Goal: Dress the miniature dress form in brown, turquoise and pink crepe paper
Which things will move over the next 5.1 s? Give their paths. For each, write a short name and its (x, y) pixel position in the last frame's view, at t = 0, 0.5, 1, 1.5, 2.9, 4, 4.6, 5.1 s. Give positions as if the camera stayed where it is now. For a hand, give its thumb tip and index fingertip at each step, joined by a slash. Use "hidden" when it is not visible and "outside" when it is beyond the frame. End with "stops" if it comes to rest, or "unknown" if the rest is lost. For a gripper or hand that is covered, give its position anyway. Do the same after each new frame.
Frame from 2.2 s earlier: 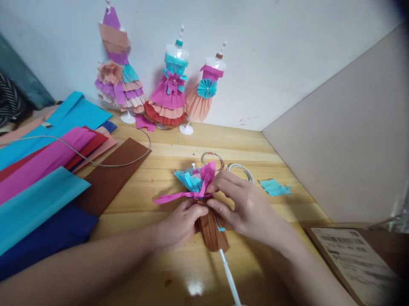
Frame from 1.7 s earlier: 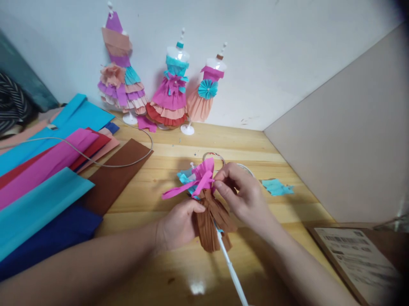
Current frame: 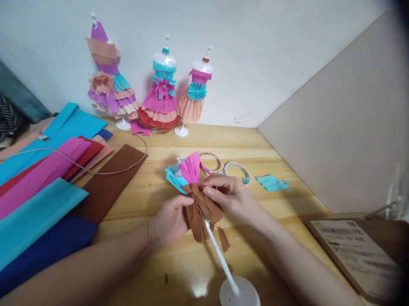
miniature dress form with brown skirt and turquoise-pink paper top: (199, 204) (199, 205) (198, 204) (196, 205) (197, 200) (203, 221) (208, 221) (208, 221)
narrow pink crepe paper strip: (207, 173) (205, 172) (205, 174) (205, 176) (215, 178) (226, 204) (232, 210) (226, 206)
left hand: (196, 198)/(208, 195) (200, 189)/(207, 193) (197, 189)/(208, 190) (199, 189)/(205, 190) (194, 188)/(204, 193) (194, 204)/(216, 215) (207, 208)/(223, 218) (205, 210)/(225, 215)
right hand: (202, 189)/(201, 197) (197, 190)/(203, 193) (198, 195)/(204, 199) (199, 193)/(203, 203) (212, 174)/(219, 179) (222, 187)/(225, 192) (226, 187)/(231, 205) (220, 187)/(233, 211)

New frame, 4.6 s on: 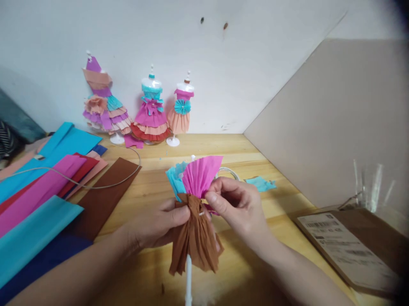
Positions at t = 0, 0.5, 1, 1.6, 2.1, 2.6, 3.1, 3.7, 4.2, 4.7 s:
miniature dress form with brown skirt and turquoise-pink paper top: (194, 223) (194, 223) (194, 223) (194, 222) (197, 222) (197, 223) (191, 212) (192, 212) (184, 203) (184, 200)
narrow pink crepe paper strip: (210, 210) (207, 207) (205, 206) (207, 207) (210, 200) (212, 194) (214, 189) (209, 190) (201, 187) (218, 189)
left hand: (191, 211)/(208, 220) (190, 213)/(211, 217) (187, 213)/(211, 211) (188, 212)/(207, 215) (196, 214)/(210, 214) (192, 213)/(208, 212) (190, 201)/(197, 203) (191, 202)/(198, 200) (183, 191)/(190, 192) (184, 190)/(191, 191)
right hand: (203, 191)/(212, 207) (200, 192)/(214, 212) (202, 196)/(214, 211) (207, 197)/(212, 210) (207, 196)/(212, 213) (203, 198)/(216, 215) (213, 181)/(220, 184) (204, 187)/(210, 184) (201, 186)/(210, 187) (209, 189)/(216, 190)

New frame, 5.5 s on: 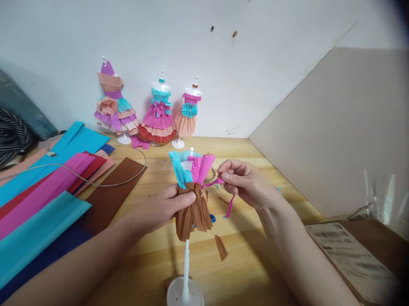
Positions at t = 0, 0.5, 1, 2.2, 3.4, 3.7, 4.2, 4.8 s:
miniature dress form with brown skirt and turquoise-pink paper top: (191, 204) (192, 210) (195, 238) (186, 221) (188, 195) (187, 200) stops
narrow pink crepe paper strip: (221, 182) (207, 207) (163, 228) (196, 191) (184, 179) (181, 183) stops
left hand: (197, 194)/(202, 196) (204, 198)/(207, 201) (212, 216)/(213, 230) (190, 208)/(209, 209) (193, 183)/(198, 175) (191, 183)/(194, 178) (190, 186)/(193, 185) (189, 184)/(196, 186)
right hand: (220, 176)/(221, 174) (212, 202)/(204, 206) (191, 205)/(202, 225) (185, 172)/(200, 180) (213, 180)/(218, 163) (196, 192)/(198, 178) (187, 201)/(192, 193) (187, 201)/(195, 195)

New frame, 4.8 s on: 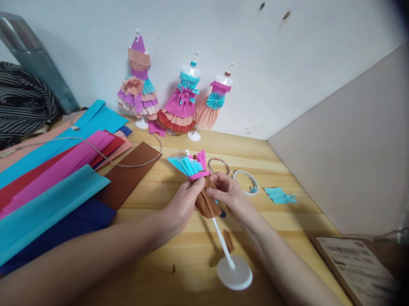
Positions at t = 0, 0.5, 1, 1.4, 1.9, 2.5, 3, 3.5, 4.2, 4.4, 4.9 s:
miniature dress form with brown skirt and turquoise-pink paper top: (205, 192) (221, 186) (224, 184) (221, 181) (222, 182) (223, 187) (223, 193) (222, 218) (192, 231) (191, 228) (192, 225)
narrow pink crepe paper strip: (199, 175) (214, 170) (217, 169) (214, 167) (216, 169) (218, 176) (220, 188) (206, 203) (188, 221) (187, 219) (188, 215)
left hand: (209, 174)/(215, 178) (213, 168)/(219, 182) (202, 168)/(192, 189) (204, 171)/(200, 180) (204, 171)/(198, 183) (208, 178)/(201, 183) (214, 184)/(204, 189) unknown
right hand: (204, 191)/(212, 187) (221, 184)/(214, 185) (226, 178)/(213, 180) (227, 180)/(214, 177) (226, 180)/(223, 177) (226, 183)/(224, 177) (228, 195)/(228, 187) (231, 226)/(225, 222) (202, 235)/(194, 233) (199, 234)/(197, 235) (199, 232)/(192, 232)

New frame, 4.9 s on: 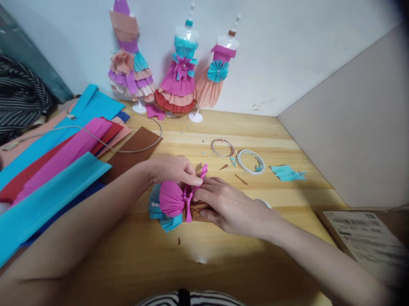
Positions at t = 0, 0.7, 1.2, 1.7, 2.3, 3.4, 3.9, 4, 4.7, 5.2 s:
miniature dress form with brown skirt and turquoise-pink paper top: (194, 204) (193, 204) (193, 204) (192, 201) (187, 193) (193, 207) stops
narrow pink crepe paper strip: (190, 195) (199, 186) (203, 180) (247, 268) (244, 271) (200, 178) (192, 180) (191, 181) (192, 181) (192, 185)
left hand: (201, 187)/(192, 193) (194, 182)/(190, 184) (193, 180)/(189, 184) (209, 265)/(212, 269) (213, 231)/(211, 246) (194, 177)/(190, 178) (180, 176)/(187, 184) (176, 181)/(184, 186) (183, 182)/(183, 186) (185, 180)/(186, 183)
right hand: (201, 209)/(195, 210) (201, 206)/(191, 208) (200, 205)/(189, 205) (200, 203)/(190, 206) (200, 208)/(195, 208) (195, 206)/(185, 204) (194, 207)/(183, 204) (195, 207)/(184, 205) (198, 207)/(184, 205) (199, 206)/(195, 208)

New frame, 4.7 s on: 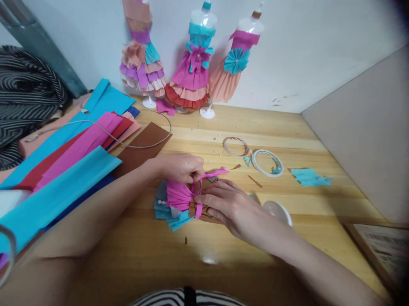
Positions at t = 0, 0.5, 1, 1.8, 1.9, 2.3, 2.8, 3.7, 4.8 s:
narrow pink crepe paper strip: (201, 180) (201, 184) (199, 190) (200, 191) (200, 192) (199, 192) (198, 193) (195, 210) (198, 205)
left hand: (191, 180)/(191, 185) (194, 178)/(195, 182) (198, 171)/(197, 176) (193, 178)/(193, 177) unknown
right hand: (206, 208)/(192, 204) (208, 206)/(204, 209) (205, 210)/(205, 213) (206, 210)/(205, 213) (207, 209)/(205, 212) (206, 209)/(205, 215) (207, 209)/(201, 215) (202, 208)/(195, 207) (212, 185)/(209, 183)

